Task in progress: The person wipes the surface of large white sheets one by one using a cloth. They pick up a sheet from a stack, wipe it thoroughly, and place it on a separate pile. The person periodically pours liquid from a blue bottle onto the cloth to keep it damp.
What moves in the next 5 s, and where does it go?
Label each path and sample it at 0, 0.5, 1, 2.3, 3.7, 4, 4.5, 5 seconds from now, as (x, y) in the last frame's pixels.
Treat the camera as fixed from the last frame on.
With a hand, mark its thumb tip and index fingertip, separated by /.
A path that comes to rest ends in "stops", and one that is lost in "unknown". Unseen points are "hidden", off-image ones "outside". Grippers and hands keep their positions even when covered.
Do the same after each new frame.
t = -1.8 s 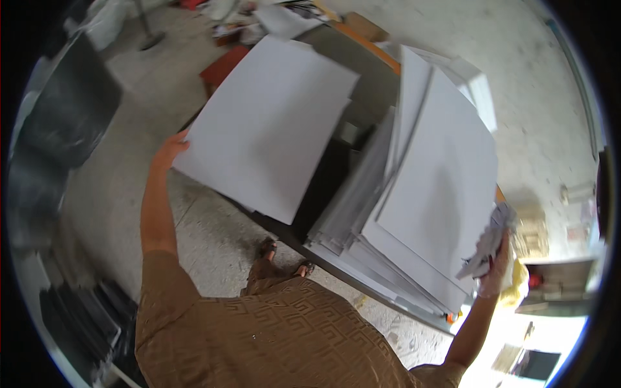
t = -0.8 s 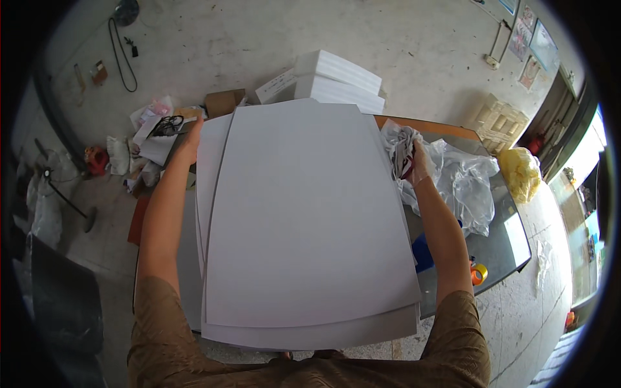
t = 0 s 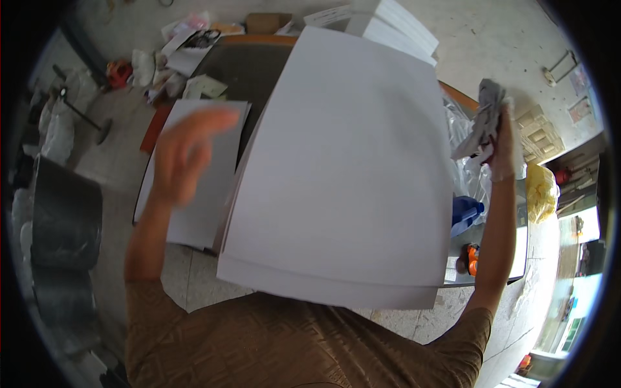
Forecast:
crumpled white-grey cloth: (484, 121) (273, 211) (298, 78) (378, 41) (396, 256) (396, 206) (394, 43) (412, 249)
left hand: (217, 147)/(234, 118) (289, 290)/(274, 258) (281, 280)/(282, 271) (276, 273)/(282, 265) (360, 305)/(338, 264) (363, 293)/(352, 261) (350, 281)/(355, 272) (373, 301)/(349, 263)
right hand: (503, 104)/(485, 102) (281, 233)/(261, 193) (300, 89)/(292, 71) (368, 44)/(367, 35) (397, 267)/(383, 246) (398, 219)/(385, 197) (392, 46)/(392, 36) (413, 257)/(403, 235)

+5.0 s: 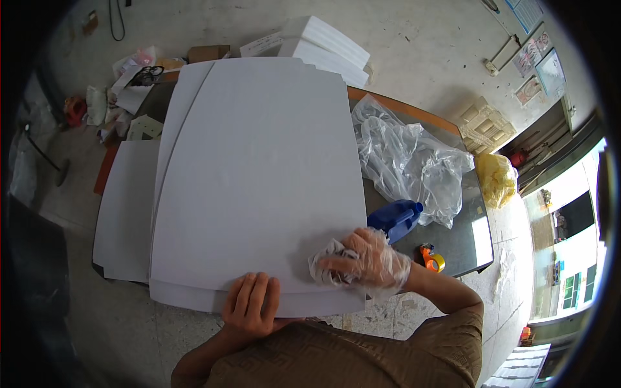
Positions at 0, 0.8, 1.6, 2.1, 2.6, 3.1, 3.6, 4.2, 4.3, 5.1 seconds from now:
crumpled white-grey cloth: (335, 264) (378, 215) (323, 268) (406, 215) (331, 244) (202, 262) (173, 267) (224, 100) (237, 73) (247, 282)
large white sheet: (264, 173) (262, 176) (250, 165) (106, 152) (139, 191) (136, 211) stops
left hand: (303, 319)/(269, 284) (170, 227)/(158, 223) (144, 206)/(148, 205) (44, 221)/(46, 210) (92, 244)/(91, 238) (131, 262)/(124, 257) (200, 293)/(195, 287) (222, 306)/(215, 297) (223, 309)/(216, 300) (222, 304)/(209, 286)
right hand: (340, 271)/(320, 251) (367, 225)/(376, 200) (333, 272)/(316, 258) (415, 211)/(422, 193) (324, 240)/(333, 200) (220, 279)/(178, 246) (193, 282)/(157, 255) (228, 107)/(218, 93) (240, 84)/(231, 73) (255, 287)/(233, 266)

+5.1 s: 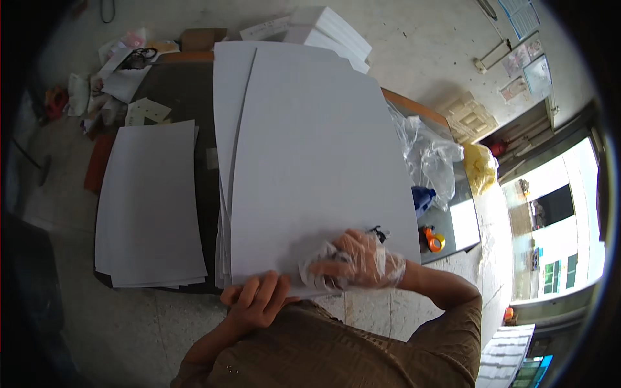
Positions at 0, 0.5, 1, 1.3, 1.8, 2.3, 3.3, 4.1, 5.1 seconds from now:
crumpled white-grey cloth: (325, 268) (320, 53) (378, 272) (347, 90) (360, 120) (432, 225) (456, 216) (436, 223) (416, 216)
large white sheet: (318, 165) (318, 165) (318, 165) (318, 165) (318, 165) (318, 165) (203, 171) (152, 201) (148, 207)
left hand: (295, 296)/(280, 280) (295, 301)/(276, 285) (285, 302)/(262, 279) (287, 301)/(262, 286) (282, 300)/(256, 285) (280, 301)/(252, 274) (103, 283)/(97, 259) (125, 275)/(128, 270) (219, 111)/(221, 109)
right hand: (330, 272)/(310, 255) (316, 58)/(313, 48) (374, 278)/(366, 260) (350, 101)/(346, 86) (363, 129)/(359, 114) (426, 234)/(427, 216) (474, 210)/(465, 200) (450, 210)/(443, 194) (425, 199)/(413, 196)

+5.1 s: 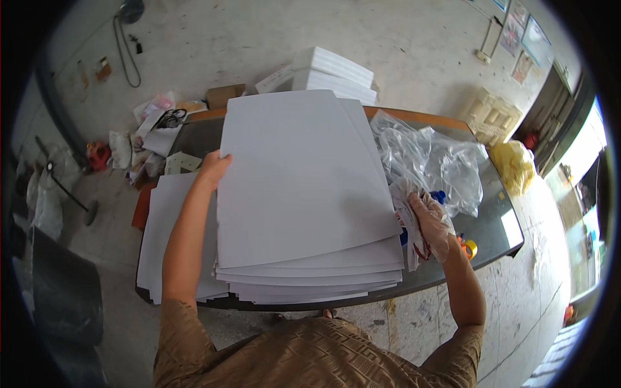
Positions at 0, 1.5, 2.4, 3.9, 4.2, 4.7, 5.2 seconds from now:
crumpled white-grey cloth: (409, 215) (241, 227) (275, 110) (310, 115) (343, 283) (337, 149) (353, 174)
large white sheet: (301, 179) (308, 198) stops
left hand: (232, 154)/(236, 153) (269, 285)/(268, 279) (274, 298)/(279, 298) (263, 294)/(266, 297) (261, 285)/(261, 283) (292, 306)/(280, 297) (299, 302)/(277, 282)
right hand: (413, 195)/(404, 197) (253, 239)/(236, 216) (272, 115)/(272, 105) (308, 124)/(306, 114) (347, 287)/(327, 272) (342, 159)/(332, 145) (353, 184)/(343, 166)

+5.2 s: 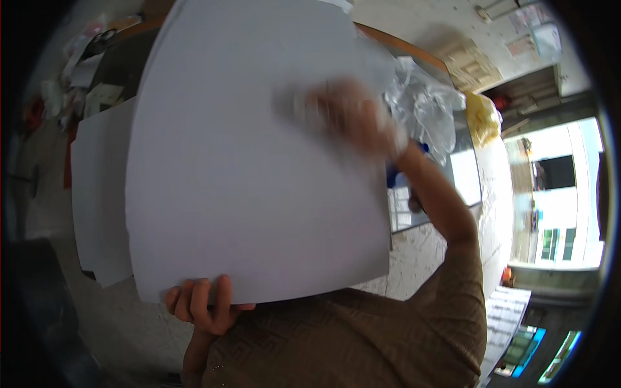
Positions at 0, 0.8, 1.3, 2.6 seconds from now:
crumpled white-grey cloth: (315, 109) (326, 2) (366, 266) (424, 199)
large white sheet: (257, 150) (257, 150) (257, 150) (185, 135)
left hand: (253, 307)/(220, 281) (259, 310)/(224, 287) (256, 294)/(221, 267) (102, 285)/(89, 251)
right hand: (314, 123)/(302, 96) (317, 7)/outside (364, 261)/(355, 245) (435, 170)/(425, 155)

